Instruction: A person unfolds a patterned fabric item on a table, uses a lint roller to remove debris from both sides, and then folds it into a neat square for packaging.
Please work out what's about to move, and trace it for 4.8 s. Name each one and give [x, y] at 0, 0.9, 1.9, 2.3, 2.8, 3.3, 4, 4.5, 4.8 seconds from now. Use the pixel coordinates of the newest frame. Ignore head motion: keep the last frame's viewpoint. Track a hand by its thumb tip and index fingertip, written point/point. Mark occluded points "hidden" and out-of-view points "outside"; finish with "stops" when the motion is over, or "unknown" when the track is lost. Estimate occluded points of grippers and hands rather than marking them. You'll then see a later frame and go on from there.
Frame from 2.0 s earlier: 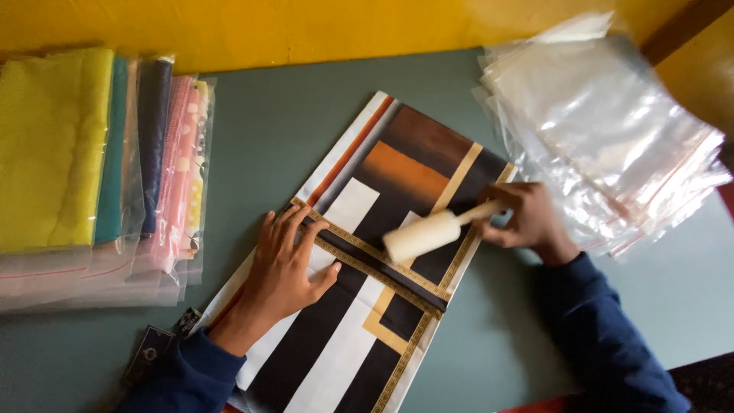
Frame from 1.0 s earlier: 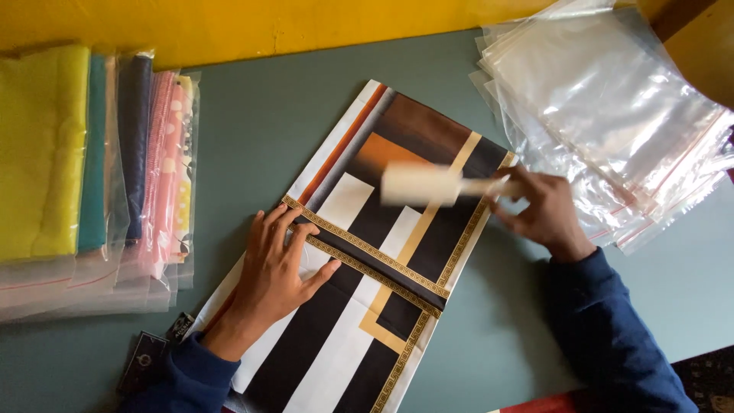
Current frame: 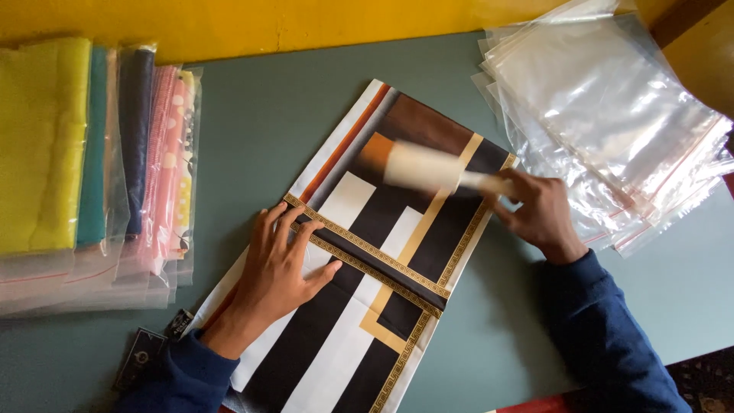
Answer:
cream lint roller: [443, 173] [457, 159] [344, 144] [353, 152] [395, 119] [392, 153] [466, 266] [493, 289] [483, 261]
left hand: [337, 264]/[321, 225] [346, 277]/[338, 242] [309, 244]/[273, 187] [312, 243]/[291, 195] [332, 247]/[314, 207] [334, 249]/[300, 194] [337, 251]/[304, 199] [346, 273]/[344, 237] [354, 300]/[352, 255]
right hand: [485, 187]/[498, 177] [488, 186]/[502, 182] [385, 155]/[410, 146] [389, 160]/[414, 154] [436, 134]/[456, 129] [432, 163]/[452, 156] [478, 209]/[506, 225] [493, 232]/[521, 234] [505, 202]/[532, 226]

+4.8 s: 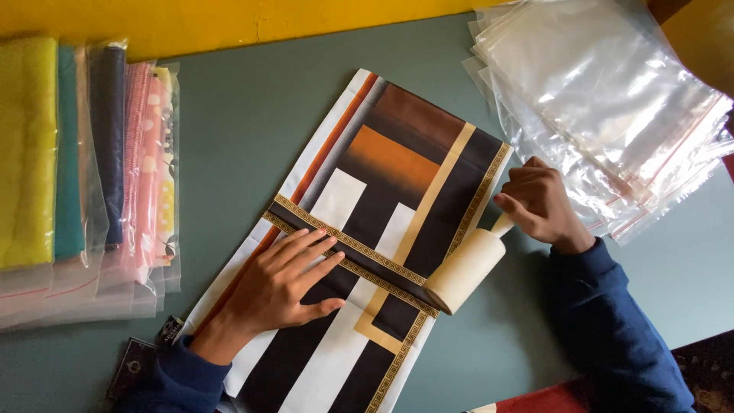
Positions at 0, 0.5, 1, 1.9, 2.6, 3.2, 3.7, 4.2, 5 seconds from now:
cream lint roller: [477, 256] [463, 256] [459, 261] [433, 197] [425, 203] [432, 162] [438, 151] [431, 162] [431, 190]
left hand: [346, 303]/[343, 256] [343, 302]/[340, 253] [337, 283]/[329, 241] stops
right hand: [497, 196]/[526, 219] [485, 201]/[515, 222] [478, 203]/[491, 219] [473, 197]/[487, 180] [471, 207]/[482, 196] [476, 197]/[483, 191] [483, 176]/[489, 173] [478, 181]/[483, 173] [474, 217]/[485, 213]

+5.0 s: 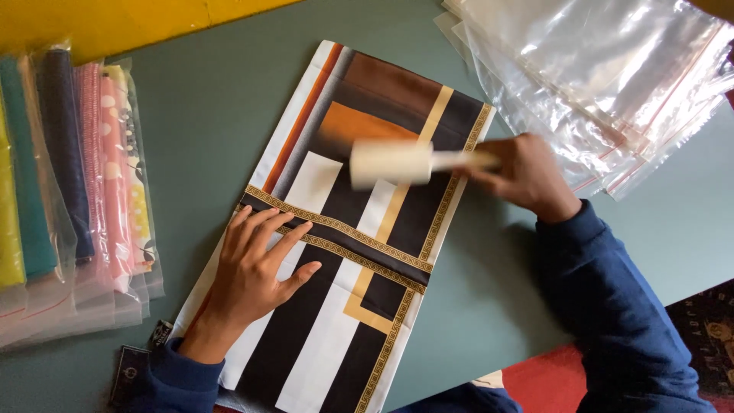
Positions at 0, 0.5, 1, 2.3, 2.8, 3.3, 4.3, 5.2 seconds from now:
cream lint roller: [412, 162] [411, 176] [411, 135] [420, 120] [430, 102] [432, 99] [401, 129] [397, 139]
right hand: [458, 185]/[471, 179] [463, 164]/[473, 164] [470, 143]/[485, 141] [471, 138]/[485, 139] [471, 132]/[490, 137] [471, 139]/[489, 141] [450, 146]/[464, 145] [448, 160]/[451, 139]

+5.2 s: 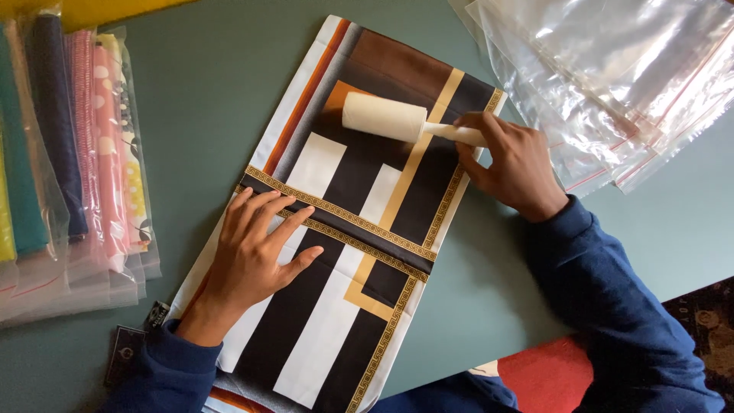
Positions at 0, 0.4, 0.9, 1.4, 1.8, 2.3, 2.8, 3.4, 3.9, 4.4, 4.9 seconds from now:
cream lint roller: [405, 123] [392, 128] [384, 140] [369, 142] [375, 119] [359, 91] [317, 126] [321, 91] [369, 25] [373, 29] [362, 80]
left hand: [322, 251]/[310, 212] [322, 252]/[311, 212] [322, 251]/[310, 211] [322, 251]/[310, 212] [316, 243]/[303, 206] [294, 217]/[273, 194] [285, 209]/[258, 190] [280, 206]/[257, 191] stops
right hand: [457, 147]/[461, 125] [444, 159]/[446, 141] [437, 158]/[443, 138] [423, 166]/[426, 147] [426, 158]/[429, 133] [410, 129]/[414, 109] [381, 136]/[379, 109] [370, 126]/[379, 107] [406, 57]/[419, 47] [424, 48]/[436, 38] [420, 82]/[425, 63]

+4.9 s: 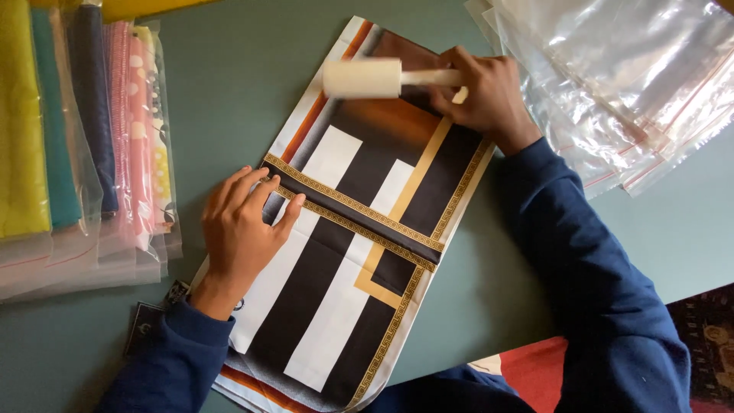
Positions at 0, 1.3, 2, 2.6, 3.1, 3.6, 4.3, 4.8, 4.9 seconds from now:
cream lint roller: [382, 78] [358, 136] [372, 100] [406, 81] [389, 134] [410, 101] [413, 117] [417, 110] [414, 109]
left hand: [297, 195]/[277, 181] [299, 195]/[277, 181] [297, 195]/[277, 183] [297, 195]/[277, 182] [337, 236]/[324, 194] [341, 247]/[334, 203] stops
right hand: [438, 82]/[444, 64] [414, 127]/[426, 110] [418, 115]/[433, 108] [450, 94]/[457, 82] [435, 137]/[456, 130] [442, 143]/[465, 138] [459, 124]/[484, 129] [458, 135]/[481, 138] [460, 131]/[482, 134]

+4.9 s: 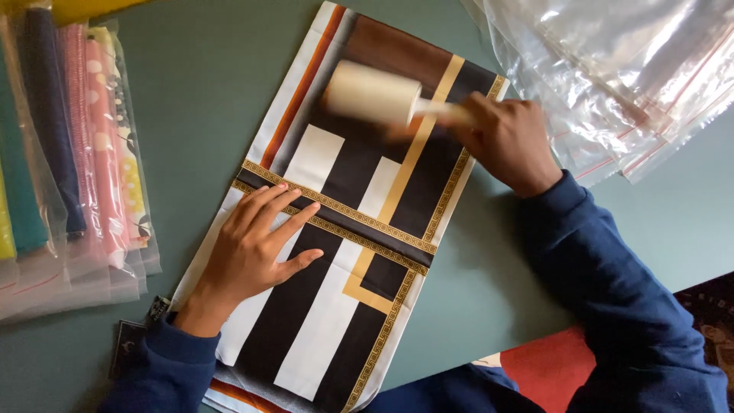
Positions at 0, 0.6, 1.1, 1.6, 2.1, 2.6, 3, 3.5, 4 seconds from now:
cream lint roller: [396, 100] [442, 68] [438, 153] [449, 94] [433, 169] [475, 115] [506, 107] [498, 136] [480, 196]
left hand: [324, 252]/[318, 208] [322, 250]/[317, 205] [322, 249]/[318, 205] [349, 320]/[354, 235] [349, 321]/[353, 229] [350, 317]/[354, 230] [349, 314]/[355, 231] [349, 316]/[362, 241] [349, 315]/[362, 242]
right hand: [445, 121]/[469, 123] [476, 102]/[513, 113] [485, 141]/[493, 129] [487, 131]/[514, 134] [486, 160]/[496, 151] [518, 155]/[533, 156] [544, 149]/[554, 159] [538, 164]/[557, 166] [532, 202]/[535, 184]

